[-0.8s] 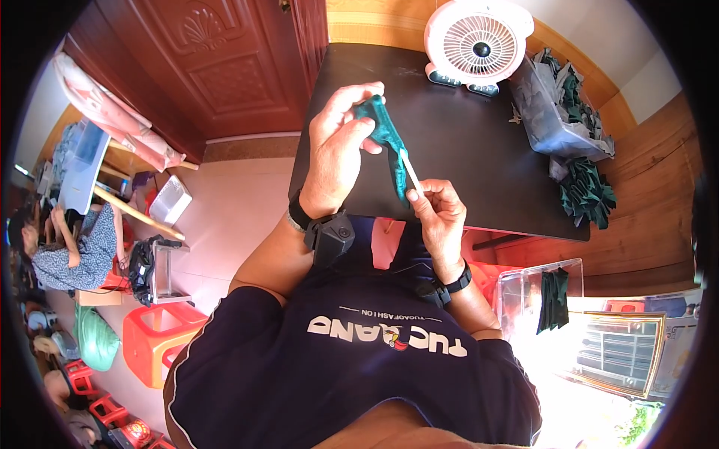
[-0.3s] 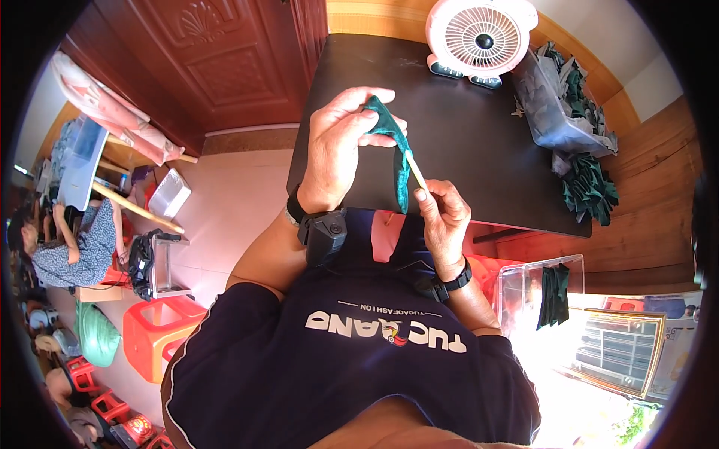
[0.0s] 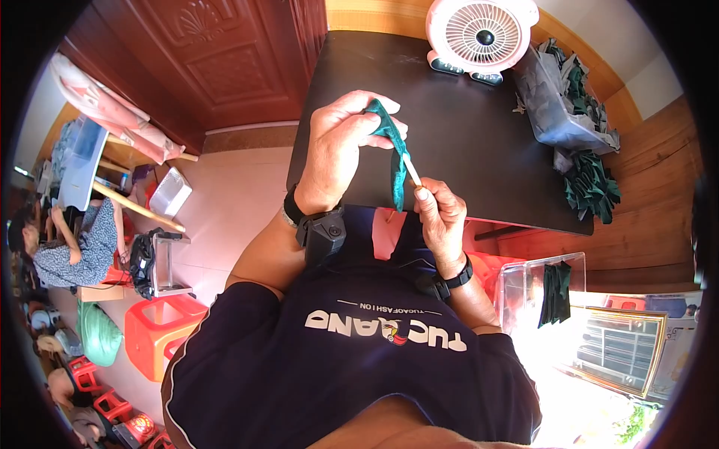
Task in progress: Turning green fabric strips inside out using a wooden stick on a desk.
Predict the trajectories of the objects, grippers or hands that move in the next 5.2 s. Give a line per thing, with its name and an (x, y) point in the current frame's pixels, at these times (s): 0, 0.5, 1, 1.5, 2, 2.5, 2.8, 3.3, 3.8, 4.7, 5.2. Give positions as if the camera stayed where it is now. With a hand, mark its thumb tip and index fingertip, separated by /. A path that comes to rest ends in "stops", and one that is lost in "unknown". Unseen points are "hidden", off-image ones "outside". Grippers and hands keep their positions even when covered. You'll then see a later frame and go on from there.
green velvet fabric strip: (398, 144) (395, 149) (395, 148) (398, 160) (397, 152) (387, 149) (368, 131) (403, 131) (389, 137) (377, 145) (385, 146)
thin wooden stick: (410, 168) (409, 173) (405, 170) (405, 179) (403, 170) (395, 167) (385, 162) (412, 154) (403, 165) (393, 173) (398, 175)
left hand: (370, 114)/(394, 107) (379, 121)/(397, 119) (375, 119)/(393, 119) (376, 127)/(396, 134) (377, 123)/(395, 128) (362, 118)/(379, 120) (338, 106)/(359, 106) (388, 193)/(400, 185) (330, 126)/(349, 101) (356, 115)/(374, 112) (360, 131)/(375, 124)
right hand: (418, 191)/(414, 187) (413, 192)/(406, 192) (413, 190)/(405, 195) (415, 193)/(411, 197) (412, 185)/(407, 191) (399, 183)/(403, 188) (398, 187)/(398, 198) (419, 166)/(405, 166) (409, 183)/(402, 179) (405, 193)/(397, 191) (405, 188)/(394, 190)

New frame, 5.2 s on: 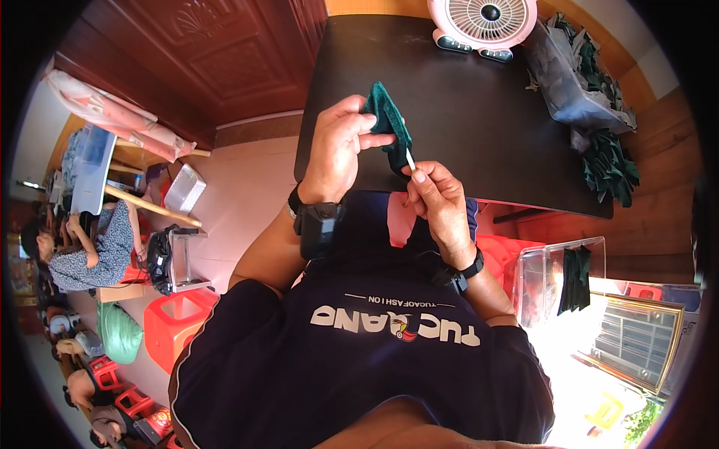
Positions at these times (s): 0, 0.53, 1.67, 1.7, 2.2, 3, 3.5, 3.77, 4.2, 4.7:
green velvet fabric strip: (392, 128) (389, 137) (388, 150) (387, 150) (354, 122) (392, 137) (392, 137) (392, 137) (392, 137) (385, 147)
thin wooden stick: (409, 158) (410, 166) (410, 169) (409, 171) (418, 157) (497, 90) (506, 99) stops
left hand: (365, 114)/(382, 106) (363, 117)/(385, 109) (367, 125)/(387, 131) (369, 128)/(388, 134) (319, 91)/(337, 89) (348, 154)/(370, 145) (380, 205)/(384, 158) (370, 220)/(374, 167) (353, 213)/(362, 170) (326, 196)/(342, 163)
right hand: (417, 172)/(406, 173) (421, 180)/(411, 182) (416, 184)/(414, 180) (415, 185)/(411, 183) (450, 180)/(449, 183) (510, 118)/(512, 109) (361, 209)/(355, 146) (392, 174)/(394, 120) (445, 100)/(447, 88) (411, 125)/(415, 119)

